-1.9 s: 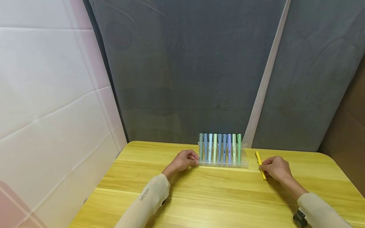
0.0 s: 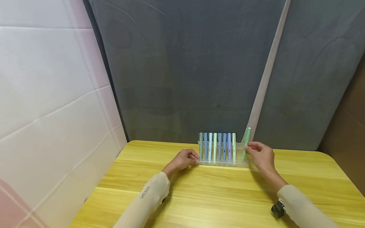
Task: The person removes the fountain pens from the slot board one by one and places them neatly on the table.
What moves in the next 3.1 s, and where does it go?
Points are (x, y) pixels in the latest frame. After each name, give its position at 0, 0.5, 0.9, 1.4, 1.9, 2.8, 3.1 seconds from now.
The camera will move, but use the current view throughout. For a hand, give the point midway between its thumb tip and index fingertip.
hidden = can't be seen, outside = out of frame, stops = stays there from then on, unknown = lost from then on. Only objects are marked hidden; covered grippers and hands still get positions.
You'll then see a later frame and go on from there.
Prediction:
green fountain pen: hidden (263, 147) (268, 157) (266, 163) stops

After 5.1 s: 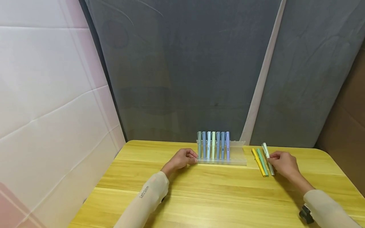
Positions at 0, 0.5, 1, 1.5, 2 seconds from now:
right hand: (260, 158) (259, 161) (257, 160) (247, 150) (228, 149)

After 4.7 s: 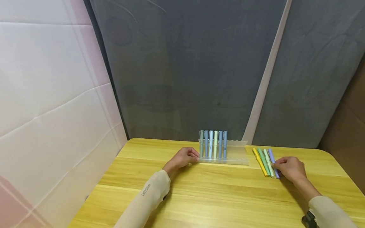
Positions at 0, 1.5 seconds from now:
right hand: (266, 164) (229, 153)

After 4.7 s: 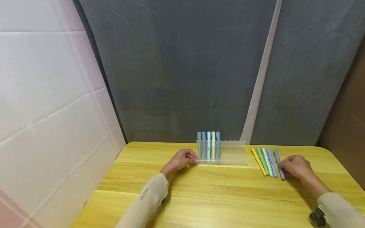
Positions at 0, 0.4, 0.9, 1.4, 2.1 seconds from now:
right hand: (271, 164) (271, 164) (271, 161) (244, 152) (216, 150)

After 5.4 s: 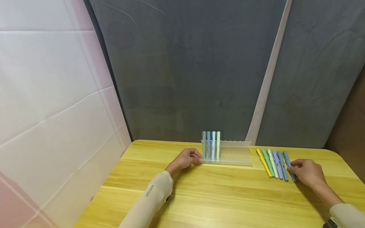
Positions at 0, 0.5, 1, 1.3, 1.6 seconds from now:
right hand: (281, 165) (280, 164) (279, 160) (267, 152) unknown

